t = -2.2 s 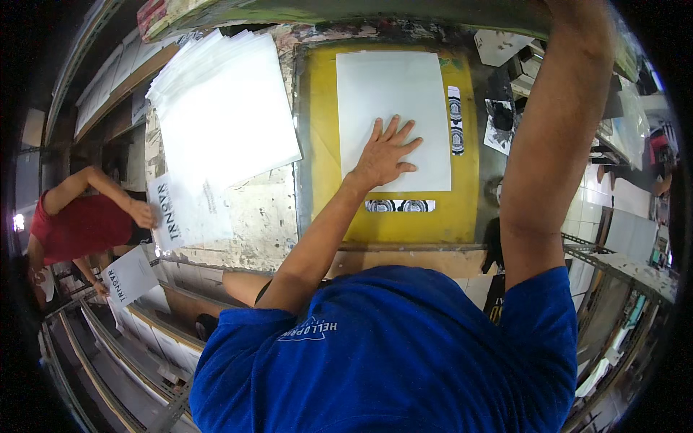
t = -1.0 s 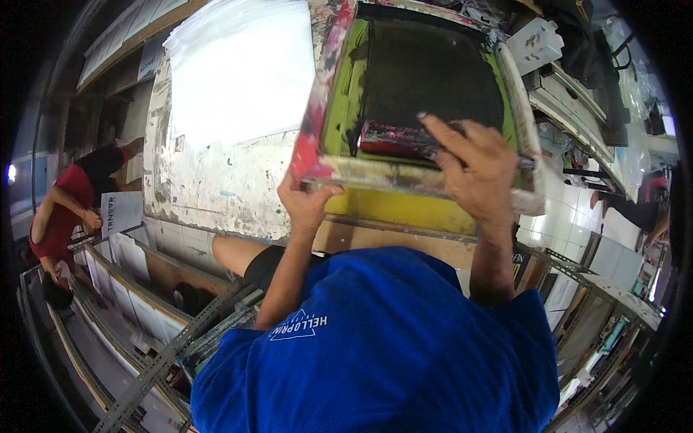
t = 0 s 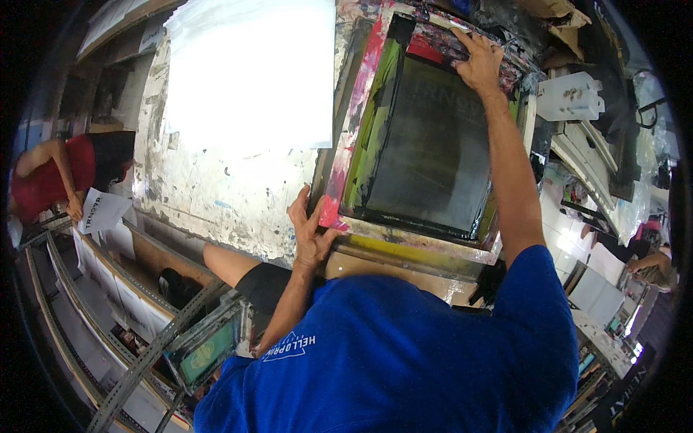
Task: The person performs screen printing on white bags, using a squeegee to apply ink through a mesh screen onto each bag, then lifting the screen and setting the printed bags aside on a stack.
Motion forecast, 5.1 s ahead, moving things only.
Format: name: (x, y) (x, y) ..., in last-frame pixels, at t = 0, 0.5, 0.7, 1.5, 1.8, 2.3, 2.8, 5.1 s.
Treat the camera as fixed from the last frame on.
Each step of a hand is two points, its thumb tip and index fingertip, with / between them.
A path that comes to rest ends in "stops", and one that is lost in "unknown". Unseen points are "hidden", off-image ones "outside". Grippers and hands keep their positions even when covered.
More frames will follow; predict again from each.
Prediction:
screen printing frame: (430, 139) (433, 136) (438, 142) (591, 108) (612, 91) (594, 78) (576, 66) (551, 92)
red squeegee: (460, 56) (468, 41) (472, 100) hidden hidden hidden hidden hidden
white bag: hidden hidden hidden (530, 232) (473, 160) (483, 170) (224, 145) (91, 221)
left hand: (347, 228)/(326, 196) (346, 229)/(327, 197) (343, 228)/(322, 197) (381, 49)/(371, 34) (404, 62)/(398, 52) (327, 61)/(327, 61) (162, 165)/(161, 167) (427, 195)/(442, 166)
right hand: (455, 60)/(452, 28) (471, 45)/(469, 19) (477, 102)/(483, 65) unknown

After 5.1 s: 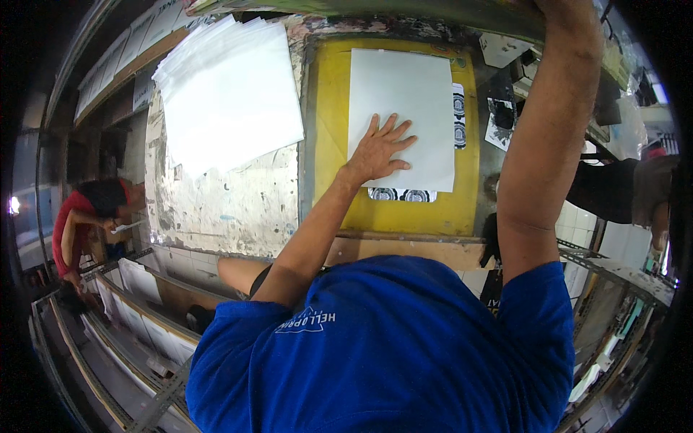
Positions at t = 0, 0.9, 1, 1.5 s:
screen printing frame: (412, 9) (396, 110) stops
red squeegee: hidden (407, 178) (406, 166) (407, 53)
left hand: (409, 169)/(415, 139) (339, 207)/(315, 183) (340, 209)/(315, 184) (340, 215)/(316, 190)
right hand: outside (401, 187)/(386, 153) (401, 175)/(389, 141) (401, 58)/(390, 29)

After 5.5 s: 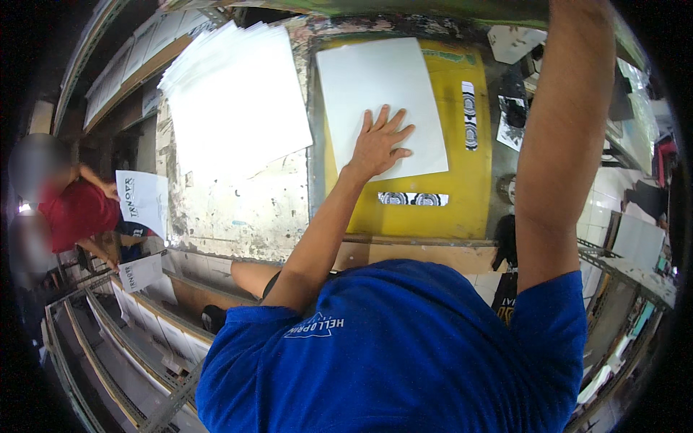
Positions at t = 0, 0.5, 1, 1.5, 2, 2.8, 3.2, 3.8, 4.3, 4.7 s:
screen printing frame: hidden hidden (433, 31) (403, 117) (402, 113) (403, 113) (406, 113) (389, 18) outside outside
red squeegee: hidden hidden hidden (413, 181) (414, 119) (411, 30) (422, 139) outside hidden hidden
white bag: (381, 108) (410, 122) (411, 124) (411, 124) (411, 124) (411, 124) (411, 124) (411, 124) (411, 119) (361, 99)
left hand: (409, 155)/(411, 127) (430, 175)/(436, 149) (429, 161)/(417, 110) (342, 217)/(320, 191) (347, 215)/(323, 193) (348, 219)/(325, 196) (337, 215)/(313, 194) (319, 69)/(307, 58) (359, 60)/(356, 57) (263, 87)/(264, 86)

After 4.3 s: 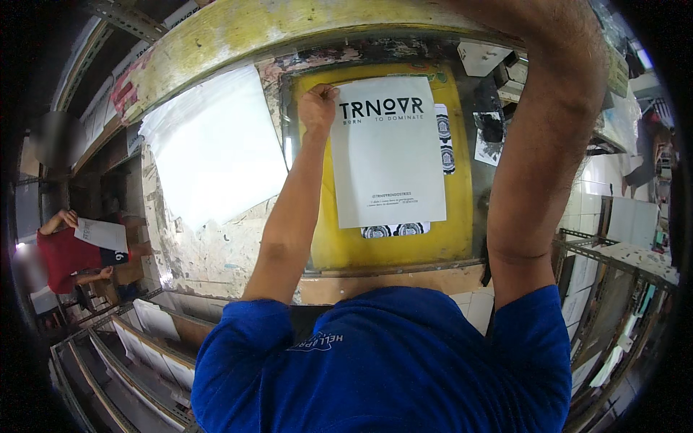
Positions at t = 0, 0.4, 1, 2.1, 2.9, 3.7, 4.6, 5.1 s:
screen printing frame: (352, 24) (349, 30) (343, 28) (368, 33) (363, 72) (377, 148) (377, 141) (381, 142)
red squeegee: hidden hidden hidden hidden hidden (396, 220) (380, 54) (390, 92)
white bag: (388, 152) (332, 150) (187, 294) (187, 294) (187, 294) (187, 294) (187, 294) hidden
white bag: hidden hidden hidden (372, 141) (388, 154) hidden hidden hidden
left hand: (334, 90)/(331, 88) (241, 129)/(242, 127) (174, 232)/(170, 238) (399, 180)/(401, 153) (416, 197)/(418, 168) (340, 248)/(306, 223) (340, 254)/(310, 230) (338, 253)/(308, 231)
right hand: outside outside outside outside outside (387, 219)/(373, 196) (374, 58)/(358, 35) (384, 97)/(366, 80)

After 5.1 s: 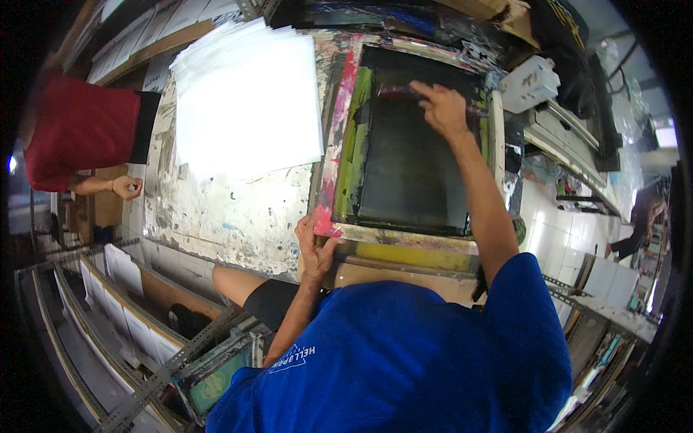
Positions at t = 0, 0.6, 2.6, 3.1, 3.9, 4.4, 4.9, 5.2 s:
screen printing frame: (414, 143) (445, 134) (456, 55) (471, 43) (472, 63) (466, 78) (423, 149) (414, 147)
red squeegee: (431, 101) (483, 171) hidden hidden hidden hidden (432, 202) (414, 211)
white bag: hidden hidden hidden (304, 111) (414, 152) (421, 157) hidden hidden
left hand: (345, 239)/(320, 211) (321, 177)/(280, 149) (268, 140)/(255, 131) (340, 148)/(338, 143) (429, 204)/(440, 179) (433, 200)/(442, 167) (341, 233)/(317, 201) (343, 234)/(322, 207)
right hand: (424, 103)/(413, 84) (442, 191)/(457, 127) (477, 3)/outside (488, 9)/outside outside (492, 31)/outside (424, 206)/(422, 176) (407, 217)/(395, 186)

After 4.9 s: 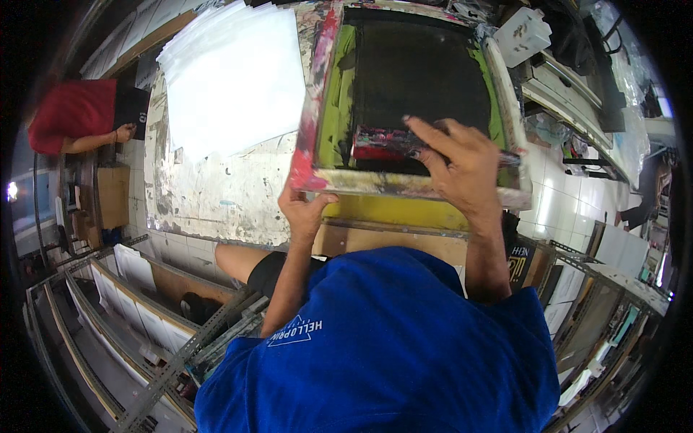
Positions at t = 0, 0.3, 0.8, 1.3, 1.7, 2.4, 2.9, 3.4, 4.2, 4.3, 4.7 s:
screen printing frame: (412, 100) (407, 104) (400, 100) (401, 98) (405, 102) (409, 17) outside outside outside outside outside
red squeegee: (424, 149) (412, 169) (416, 61) (417, 16) (424, 51) outside hidden hidden hidden hidden hidden
white bag: hidden hidden hidden hidden hidden (426, 101) (411, 112) (377, 99) (215, 153) stops
left hand: (336, 195)/(310, 165) (341, 199)/(318, 172) (342, 203)/(317, 177) (342, 205)/(317, 179) (339, 205)/(314, 180) (286, 46)/(270, 40) (368, 49)/(360, 46) (283, 74)/(283, 76) (150, 184)/(146, 194) (196, 129)/(185, 128) (283, 100)/(280, 102)
right hand: (416, 156)/(409, 122) (405, 176)/(389, 144) (414, 66)/(399, 34) (406, 17)/outside (426, 50)/(422, 21) outside outside unknown

